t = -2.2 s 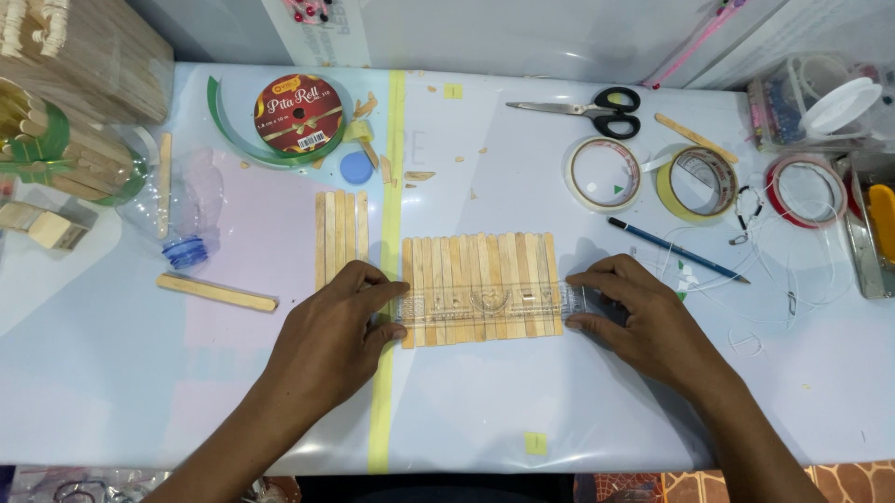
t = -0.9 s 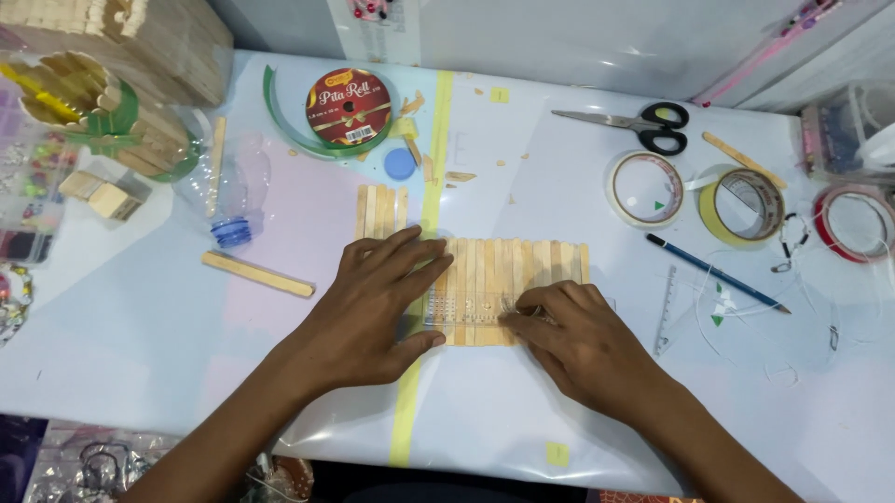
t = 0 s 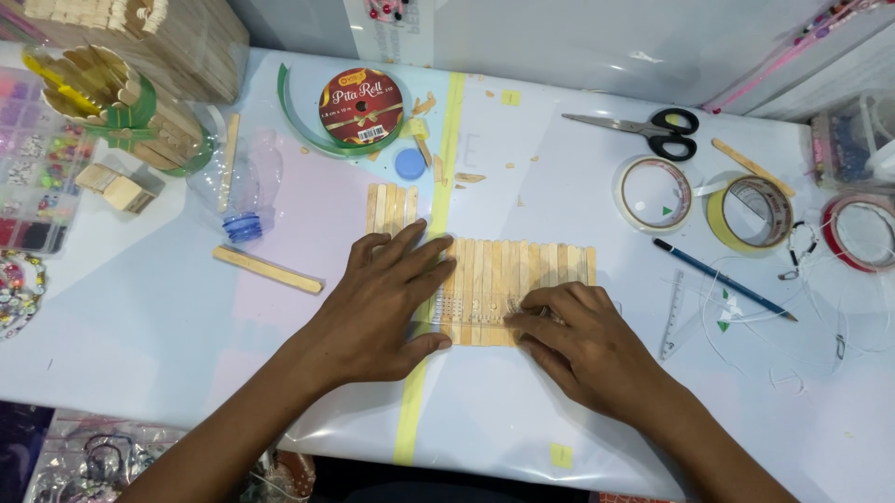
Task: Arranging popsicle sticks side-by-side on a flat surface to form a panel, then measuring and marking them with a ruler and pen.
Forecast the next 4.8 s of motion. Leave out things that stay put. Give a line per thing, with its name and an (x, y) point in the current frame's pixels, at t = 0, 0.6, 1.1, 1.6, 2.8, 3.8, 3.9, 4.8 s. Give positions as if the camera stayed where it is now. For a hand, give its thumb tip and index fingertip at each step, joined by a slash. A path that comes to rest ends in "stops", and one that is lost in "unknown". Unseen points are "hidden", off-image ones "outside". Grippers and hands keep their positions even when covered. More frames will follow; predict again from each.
clear triangular set square: (685, 314) (685, 314) (685, 314) (685, 314) (685, 314) (704, 320) (704, 321) (693, 324)
left hand: (447, 346)/(452, 265) (442, 322)/(468, 275) (446, 329)/(464, 281) (463, 315)/(468, 281) (480, 318)/(486, 324) (458, 318)/(457, 338) stops
right hand: (523, 340)/(507, 321) (522, 341)/(507, 322) (520, 343)/(507, 322) (520, 344)/(505, 321) (546, 333)/(518, 327) (680, 339)/(695, 337) (674, 338)/(699, 341) (713, 333)/(682, 293)

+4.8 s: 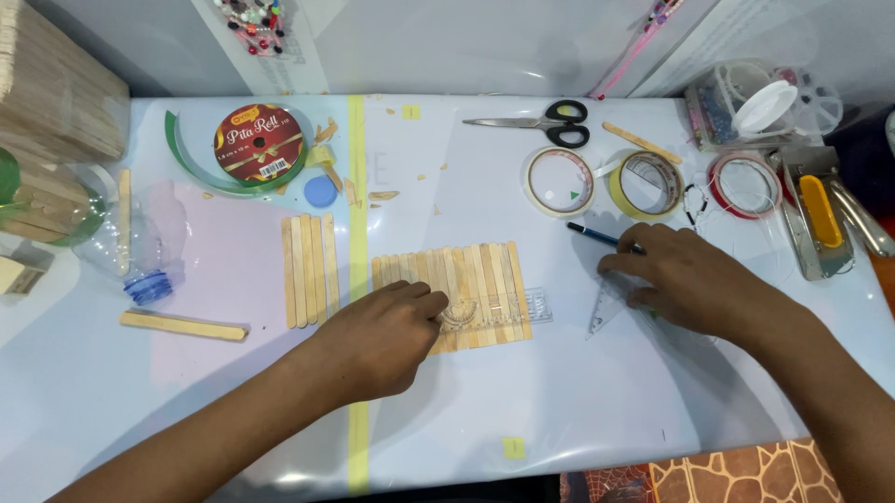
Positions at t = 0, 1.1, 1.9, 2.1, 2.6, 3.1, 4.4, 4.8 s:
clear triangular set square: (615, 295) (745, 191) (479, 355) (478, 355) (473, 357) (420, 367) hidden (393, 363)
left hand: (393, 336)/(396, 354) (394, 334)/(394, 357) (387, 314)/(400, 335) (389, 313)/(400, 336) (393, 313)/(404, 338) (395, 313)/(403, 335) (392, 315)/(402, 332) (403, 319)/(403, 335)
right hand: (635, 300)/(603, 269) (770, 208)/(778, 179) (500, 361)/(496, 355) (499, 355)/(492, 348) (499, 351)/(488, 351) (447, 365)/(446, 369) (454, 352)/(444, 354) (439, 356)/(432, 358)

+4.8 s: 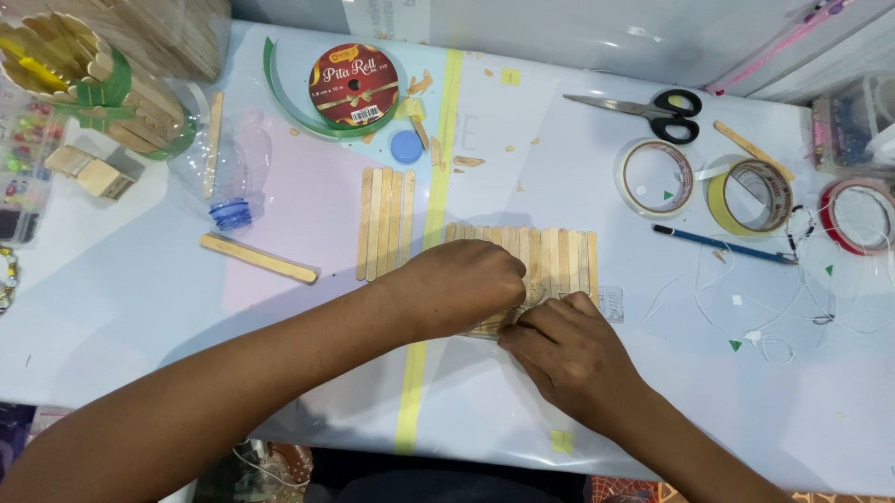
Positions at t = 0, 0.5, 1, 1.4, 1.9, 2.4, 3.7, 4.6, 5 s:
clear triangular set square: (489, 335) (472, 342) (539, 341) (602, 343) (605, 374) (577, 390) stops
left hand: (470, 291)/(471, 307) (479, 299)/(469, 306) (456, 284)/(467, 303) (450, 287)/(467, 302) (454, 283)/(468, 302) (473, 298)/(469, 305) (456, 289)/(470, 306) (452, 320)/(445, 237) (451, 327)/(452, 247)
right hand: (511, 336)/(504, 336) (492, 343)/(489, 348) (556, 334)/(546, 334) (606, 346)/(598, 333) (600, 385)/(592, 378) (478, 350)/(436, 327) (558, 330)/(546, 307) (518, 350)/(523, 311) (517, 352)/(523, 310)

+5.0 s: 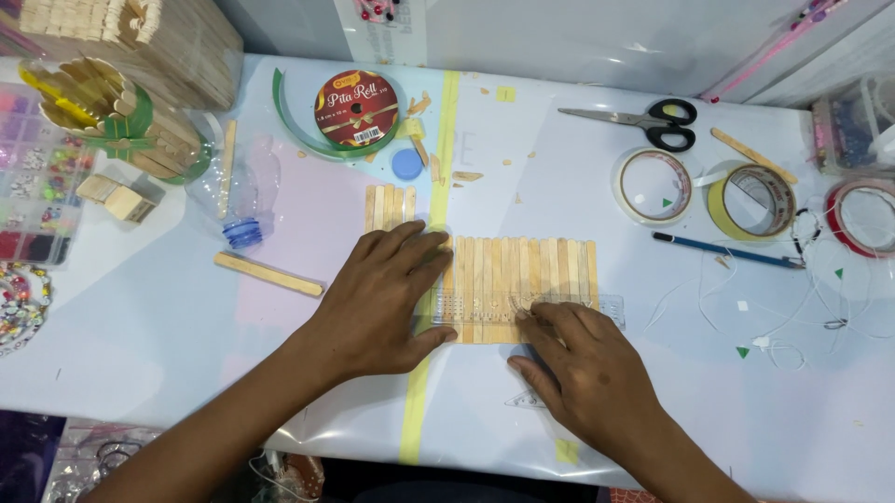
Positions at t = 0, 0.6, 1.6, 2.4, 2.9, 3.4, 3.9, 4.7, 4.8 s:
clear triangular set square: (538, 395) (538, 395) (576, 390) (556, 360) (548, 364) (506, 348) (503, 341) stops
left hand: (450, 338)/(449, 259) (457, 295)/(485, 303) (498, 297)/(508, 314) (497, 300)/(518, 314) (480, 290)/(503, 313) (487, 301)/(498, 322) stops
right hand: (514, 360)/(519, 319) (513, 358)/(519, 319) (588, 392)/(595, 348) (570, 366)/(567, 370) (562, 368)/(557, 372) (522, 346)/(513, 348) (521, 340)/(511, 340) stops

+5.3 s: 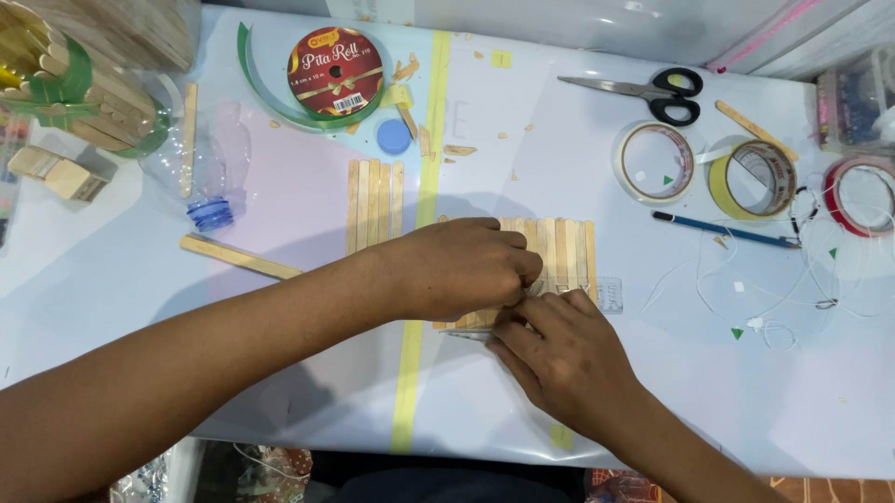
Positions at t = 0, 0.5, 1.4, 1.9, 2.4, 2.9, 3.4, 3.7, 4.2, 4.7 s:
clear triangular set square: (485, 335) (481, 333) (501, 352) (503, 361) (507, 356) (529, 357) (527, 345) (604, 366) (581, 343) (591, 341)
left hand: (472, 280)/(483, 302) (475, 279)/(481, 304) (478, 277)/(488, 301) (482, 283)/(481, 302) (483, 286)/(479, 302) (477, 276)/(483, 300) (480, 281)/(488, 303) (468, 277)/(488, 298) (481, 289)/(521, 295) (483, 293)/(520, 297)
right hand: (492, 337)/(500, 330) (496, 326)/(493, 336) (489, 348)/(480, 343) (478, 340)/(468, 335) (477, 337)/(471, 333) (509, 346)/(496, 341) (509, 339)/(501, 336) (569, 361)/(564, 353) (551, 332)/(545, 333) (557, 332)/(551, 331)

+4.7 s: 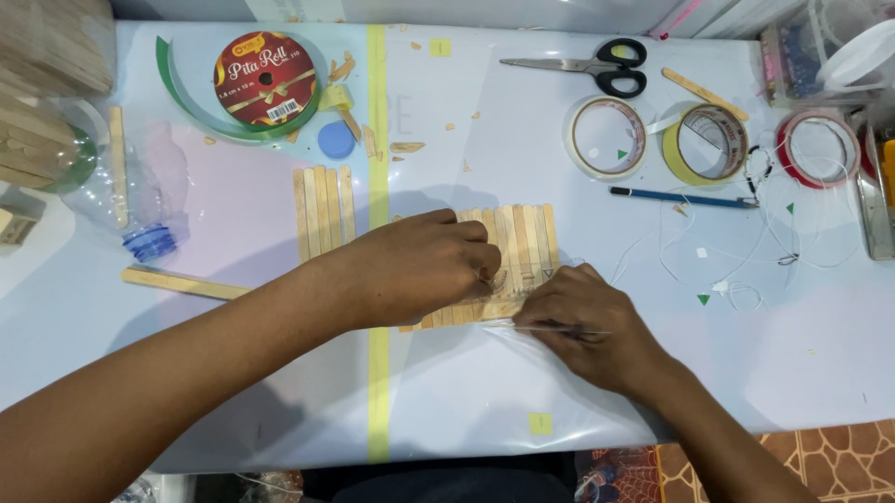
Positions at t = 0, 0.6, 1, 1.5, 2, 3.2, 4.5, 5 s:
clear triangular set square: (552, 328) (574, 323) (634, 262) (592, 225) (581, 227) (610, 334) (621, 299) (590, 313)
left hand: (443, 291)/(481, 291) (439, 291)/(483, 292) (434, 288)/(481, 291) (430, 293)/(473, 292) (432, 294)/(475, 293) (464, 286)/(468, 293) (433, 292)/(482, 292) (435, 293)/(482, 292)
right hand: (519, 323)/(513, 323) (542, 319)/(536, 319) (600, 261)/(611, 247) (576, 232)/(586, 230) (563, 230)/(573, 229) (582, 332)/(581, 325) (581, 306)/(568, 309) (557, 314)/(548, 318)

